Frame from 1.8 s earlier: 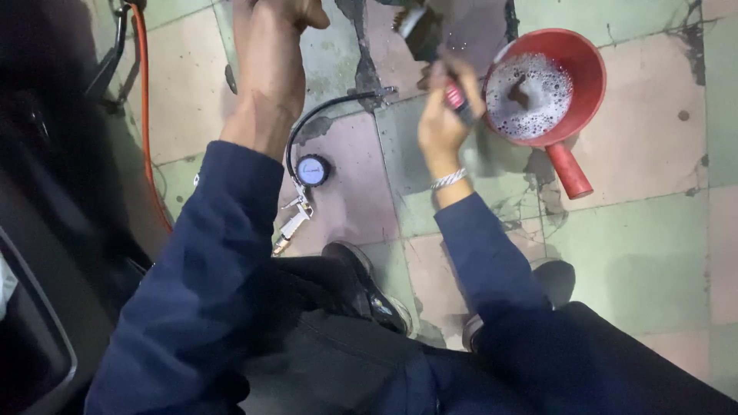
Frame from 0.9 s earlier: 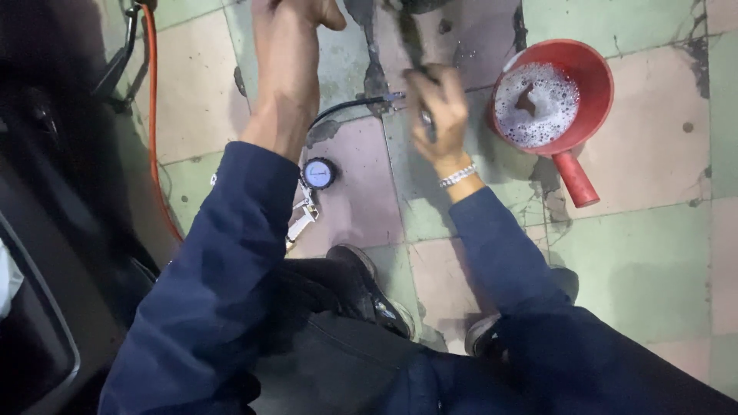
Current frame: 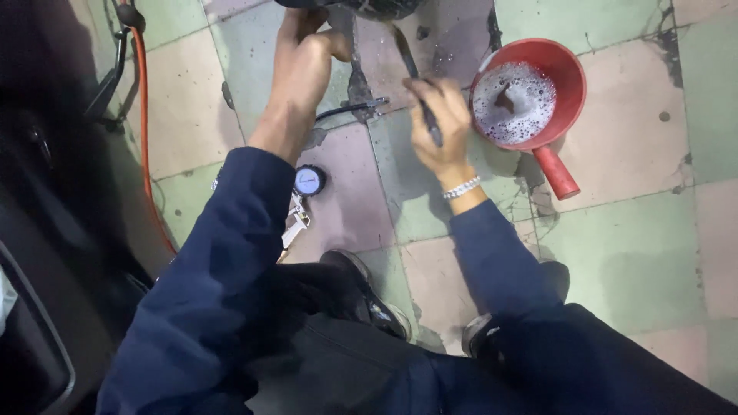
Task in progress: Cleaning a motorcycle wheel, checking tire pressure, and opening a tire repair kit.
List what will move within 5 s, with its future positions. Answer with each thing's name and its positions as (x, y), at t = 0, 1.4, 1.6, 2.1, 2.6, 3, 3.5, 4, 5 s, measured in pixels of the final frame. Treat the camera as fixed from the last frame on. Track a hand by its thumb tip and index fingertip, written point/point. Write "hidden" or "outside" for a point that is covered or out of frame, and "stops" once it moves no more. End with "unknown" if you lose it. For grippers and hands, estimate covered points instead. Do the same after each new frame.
paintbrush with black handle: (415, 78) (546, 74) (523, 44) (463, 51) (411, 72) (388, 72) (444, 72) (540, 78) (496, 36)
left hand: (343, 53)/(335, 7) (351, 50)/outside (350, 54)/outside (319, 41)/outside (313, 37)/(286, 12) (313, 35)/(281, 18) (352, 57)/(345, 6) (315, 41)/outside (302, 34)/(272, 26)
right hand: (413, 93)/(407, 82) (564, 71)/(557, 65) (555, 46)/(530, 48) (469, 56)/(471, 52) (410, 85)/(409, 76) (388, 92)/(383, 78) (446, 96)/(444, 84) (548, 75)/(542, 74) (511, 36)/(510, 23)

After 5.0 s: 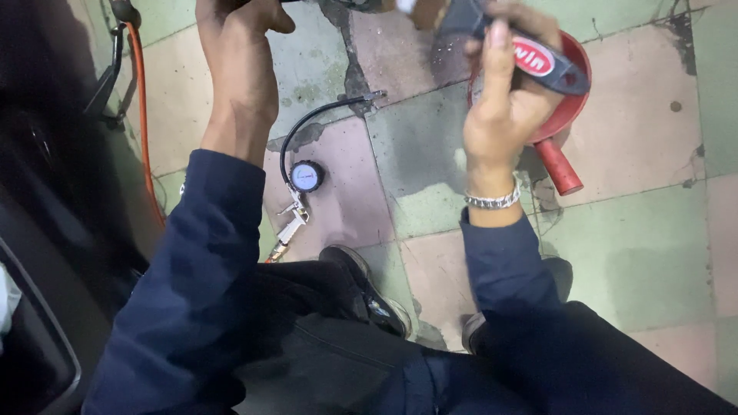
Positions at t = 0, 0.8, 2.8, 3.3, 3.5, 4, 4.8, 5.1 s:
paintbrush with black handle: (484, 29) (402, 70) (520, 83) (535, 83) (545, 66) (556, 2) outside outside
red plastic water scoop: (542, 98) (542, 98) (542, 98) (542, 98) (542, 98) (587, 26) outside outside
right hand: (500, 29)/(499, 14) (401, 80)/(403, 75) (533, 70)/(528, 78) (540, 76)/(541, 77) (539, 61)/(548, 61) (561, 9)/(556, 7) outside outside

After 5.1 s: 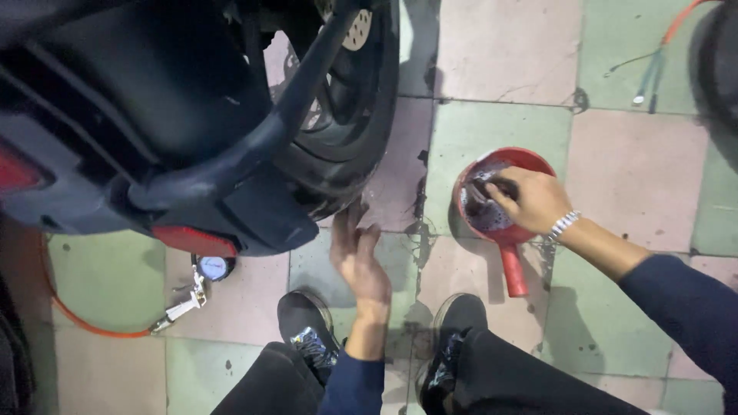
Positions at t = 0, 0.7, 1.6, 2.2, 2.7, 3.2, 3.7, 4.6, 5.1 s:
paintbrush with black handle: (490, 189) (493, 204) (372, 99) (368, 98) (413, 74) (491, 197) (495, 219) (301, 164) (160, 124)
red plastic water scoop: (505, 196) (505, 196) (505, 196) (505, 196) (505, 196) (505, 196) (517, 190) (326, 289) (170, 265)
black motorcycle rear wheel: (334, 98) (331, 99) (340, 116) (337, 122) (339, 119) (349, 102) stops
left hand: (377, 222)/(346, 200) (343, 209)/(279, 210) (355, 213)/(285, 208) (357, 222)/(290, 219) (346, 219)/(291, 207) (409, 225)/(400, 206) (483, 215)/(460, 190) (290, 329)/(288, 302) (170, 321)/(165, 303)
right hand: (489, 187)/(493, 182) (500, 213)/(499, 203) (379, 98)/(364, 82) (369, 89)/(364, 75) (404, 67)/(404, 59) (485, 205)/(481, 202) (513, 236)/(505, 221) (317, 372)/(304, 354) (272, 341)/(247, 335)

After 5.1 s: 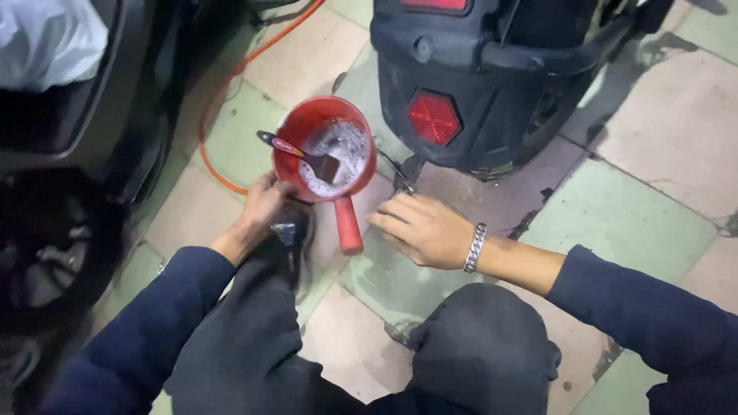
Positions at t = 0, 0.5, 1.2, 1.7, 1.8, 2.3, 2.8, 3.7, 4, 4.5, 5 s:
paintbrush with black handle: (300, 153) (300, 153) (300, 153) (300, 153) (350, 44) (356, 45) (355, 55) stops
red plastic water scoop: (325, 150) (331, 86) (374, 68) (368, 57) stops
black motorcycle rear wheel: (553, 110) (553, 110) (553, 110) (540, 97) (535, 100) (532, 105) (524, 109) (554, 156) (516, 122) stops
left hand: (298, 189)/(298, 177) (311, 111)/(311, 106) (349, 80)/(341, 60) (355, 54)/(354, 37) (357, 55)/(358, 38) (366, 61)/(367, 40) (353, 52)/(348, 51) stops
right hand: (383, 234)/(369, 219) (366, 193)/(365, 188) (443, 187)/(486, 210) (473, 175)/(513, 191) (471, 174)/(512, 192) (453, 154)/(507, 160) (460, 180)/(511, 190) (491, 232)/(535, 246) (440, 158)/(485, 157) (461, 193)/(502, 221) (442, 179)/(482, 175)

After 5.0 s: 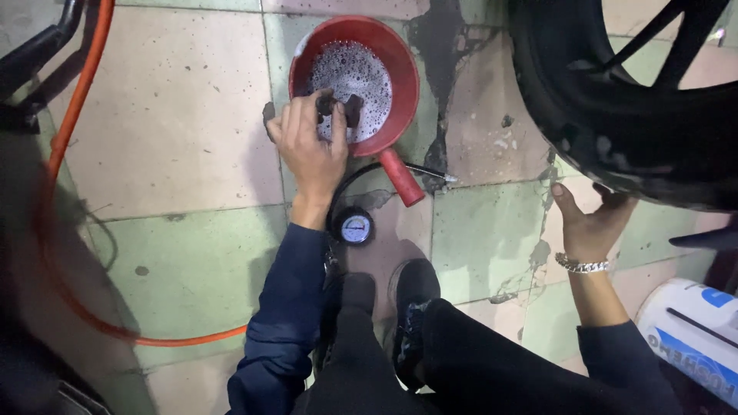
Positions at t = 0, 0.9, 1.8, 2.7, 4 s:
paintbrush with black handle: (334, 107) (333, 109) (333, 107) (335, 119) (517, 81)
black motorcycle rear wheel: (628, 86) (638, 88) (635, 85) (631, 93) (649, 94)
left hand: (335, 104)/(326, 96) (333, 106)/(326, 97) (335, 108)/(325, 97) (336, 124)/(328, 114) (502, 68)/(499, 78)
right hand: (556, 185)/(625, 166) (587, 181)/(669, 163) (576, 173)/(656, 149) (583, 193)/(679, 171) (597, 186)/(666, 164)

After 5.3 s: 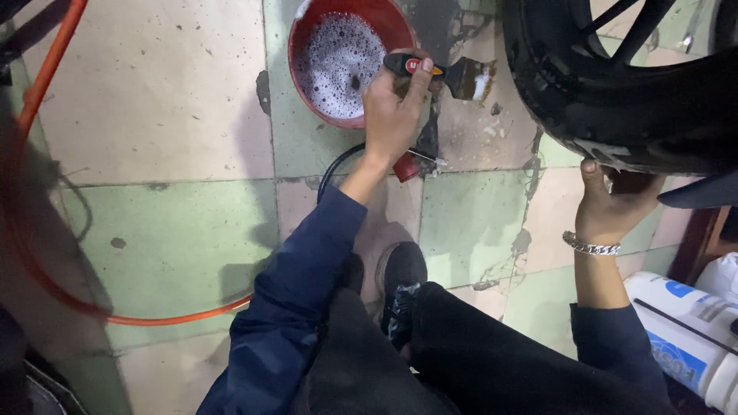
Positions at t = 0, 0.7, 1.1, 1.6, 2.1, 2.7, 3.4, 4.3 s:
paintbrush with black handle: (441, 71) (475, 95) (477, 158) (514, 202) (510, 202) (506, 209) (504, 210) (516, 221)
black motorcycle rear wheel: (617, 75) (616, 80) (614, 84) (612, 83) (609, 83) stops
left hand: (427, 65)/(427, 68) (456, 89)/(458, 84) (459, 152)/(460, 147) (496, 226)/(505, 217) (498, 231)/(508, 224) (498, 237)/(506, 230) (496, 237)/(504, 229) (506, 247)/(515, 240)
right hand: (589, 165)/(650, 141) (640, 188)/(689, 182) (632, 196)/(665, 176) (633, 194)/(665, 172) (632, 193)/(662, 173) (629, 195)/(656, 176) (605, 196)/(643, 172) (604, 202)/(613, 182)

